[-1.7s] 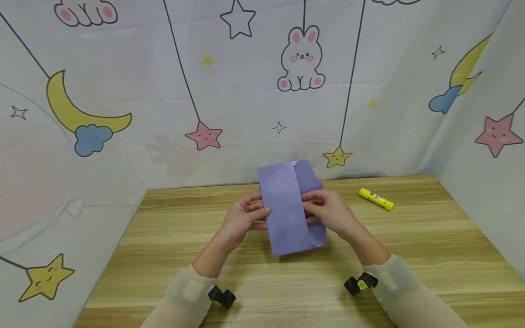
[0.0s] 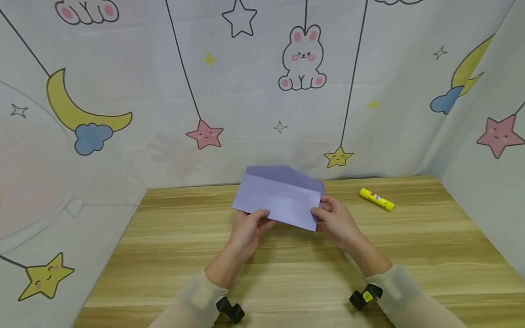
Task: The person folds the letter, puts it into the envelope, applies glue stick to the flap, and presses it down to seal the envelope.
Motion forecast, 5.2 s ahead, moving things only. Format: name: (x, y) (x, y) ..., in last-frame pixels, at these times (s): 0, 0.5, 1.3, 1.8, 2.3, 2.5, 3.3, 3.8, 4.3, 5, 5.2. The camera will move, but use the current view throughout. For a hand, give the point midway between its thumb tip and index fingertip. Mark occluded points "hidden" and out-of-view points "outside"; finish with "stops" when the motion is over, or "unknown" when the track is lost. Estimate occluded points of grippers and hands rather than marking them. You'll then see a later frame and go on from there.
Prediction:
purple envelope with open flap: (278, 199) (285, 210) (290, 235) (295, 242) stops
yellow glue stick: (378, 200) (378, 200) (378, 200) (378, 200) (378, 200) (378, 200) (378, 200) (378, 200) (378, 200) (371, 197) (369, 191)
left hand: (262, 205) (244, 204) (249, 229) (253, 236) (254, 236) (254, 236) (249, 221) (253, 207) (261, 202) stops
right hand: (307, 203) (314, 207) (320, 226) (323, 232) (323, 232) (324, 232) (330, 223) (348, 201) (360, 190) (361, 196) (357, 192)

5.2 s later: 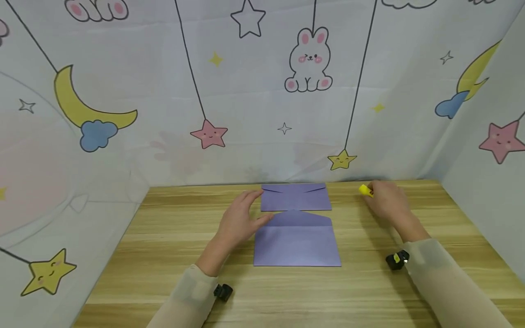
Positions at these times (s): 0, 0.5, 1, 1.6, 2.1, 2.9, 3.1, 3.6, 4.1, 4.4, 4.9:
yellow glue stick: (372, 193) (334, 194) (293, 209) (290, 208) (291, 210) stops
yellow glue stick cap: (363, 190) (338, 183) (307, 200) (304, 203) (303, 206) stops
left hand: (263, 202) (270, 204) (288, 211) (283, 210) stops
right hand: (360, 194) (329, 186) (295, 202) (296, 199) (293, 205) (294, 207) (293, 208) (294, 204) (294, 208) stops

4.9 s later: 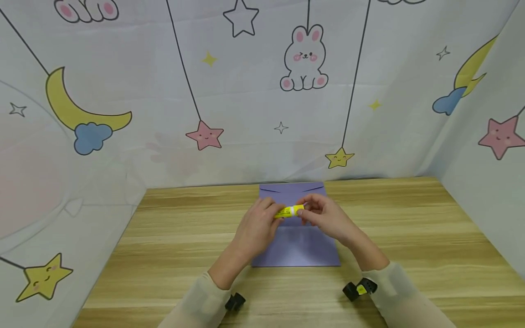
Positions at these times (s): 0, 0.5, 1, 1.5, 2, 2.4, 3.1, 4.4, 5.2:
yellow glue stick: (285, 212) (284, 212) (283, 212) (274, 205) (272, 202) (271, 204) (271, 203) stops
yellow glue stick cap: (300, 209) (299, 210) (302, 208) (311, 197) (347, 190) (371, 194) (371, 196) stops
left hand: (279, 214) (279, 214) (277, 213) (271, 207) (269, 203) stops
right hand: (292, 209) (292, 207) (295, 208) (305, 198) (339, 189) (361, 192) (363, 191) (279, 209) (280, 209)

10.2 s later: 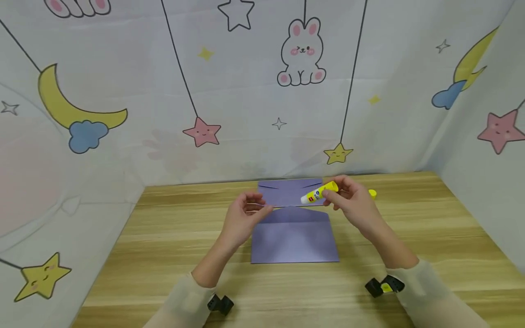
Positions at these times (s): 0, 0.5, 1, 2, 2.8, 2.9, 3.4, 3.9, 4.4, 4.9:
yellow glue stick: (319, 192) (321, 208) (320, 212) (311, 219) (273, 226) (274, 226) (306, 223) (300, 226) (274, 226) (297, 225)
left hand: (263, 202) (260, 222) (266, 233) stops
right hand: (317, 188) (314, 206) (313, 209) (301, 217) (266, 224) (267, 222) (299, 222) (291, 224) (267, 224) (289, 223)

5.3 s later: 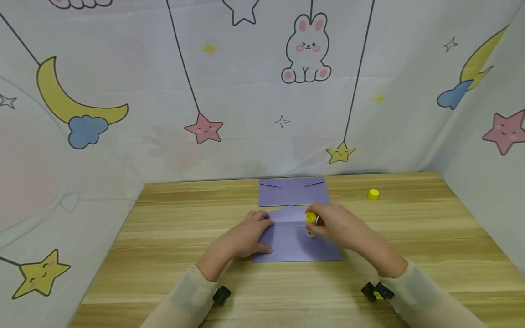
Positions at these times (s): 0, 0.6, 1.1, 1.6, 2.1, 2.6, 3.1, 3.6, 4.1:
yellow glue stick: (311, 225) (280, 227) (306, 224) (317, 206) (308, 183) (290, 182) (283, 183) stops
right hand: (301, 223) (272, 224) (297, 221) (311, 203) (310, 181) (294, 183) (291, 185) (291, 189) (287, 192)

